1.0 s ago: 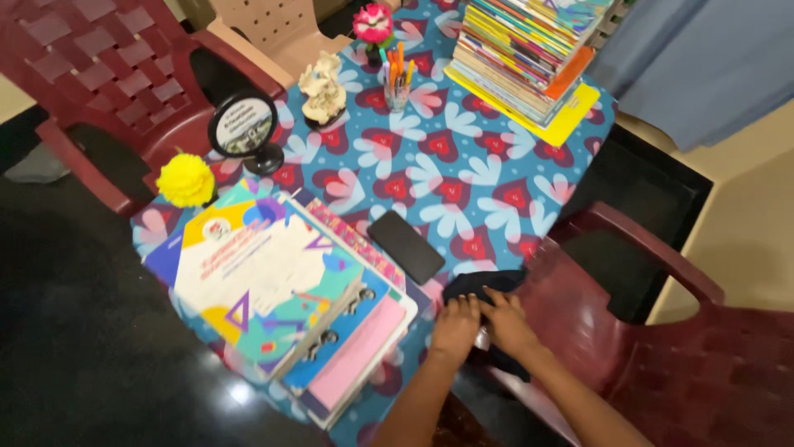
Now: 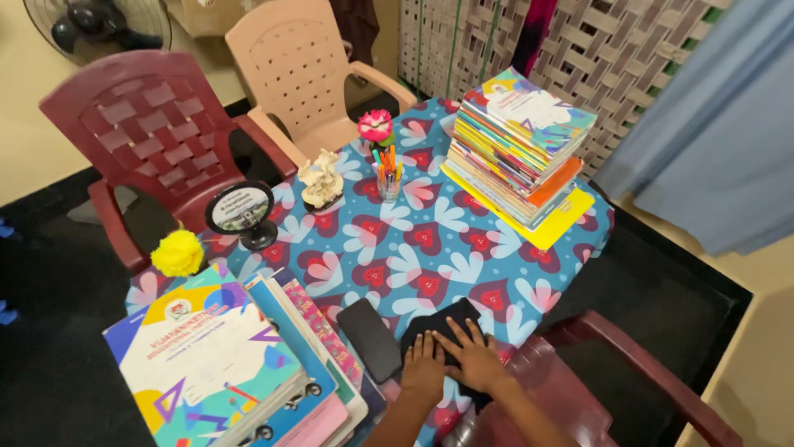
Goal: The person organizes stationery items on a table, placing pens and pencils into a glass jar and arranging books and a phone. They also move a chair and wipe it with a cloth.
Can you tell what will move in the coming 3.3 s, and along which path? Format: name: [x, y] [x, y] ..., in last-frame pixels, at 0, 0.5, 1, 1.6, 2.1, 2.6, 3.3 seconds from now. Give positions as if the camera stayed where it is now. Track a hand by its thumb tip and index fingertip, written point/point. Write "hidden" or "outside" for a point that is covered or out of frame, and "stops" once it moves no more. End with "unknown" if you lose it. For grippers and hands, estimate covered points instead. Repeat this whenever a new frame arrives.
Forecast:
dark navy cloth: [447, 338] [485, 340] [466, 396] outside outside outside outside
left hand: [441, 371]/[435, 337] [470, 362]/[479, 339] [448, 427]/[462, 408] outside [546, 429]/[553, 421] outside [451, 415]/[453, 398]
right hand: [447, 373]/[435, 334] [480, 366]/[479, 333] outside/[463, 401] outside outside outside outside/[443, 445]

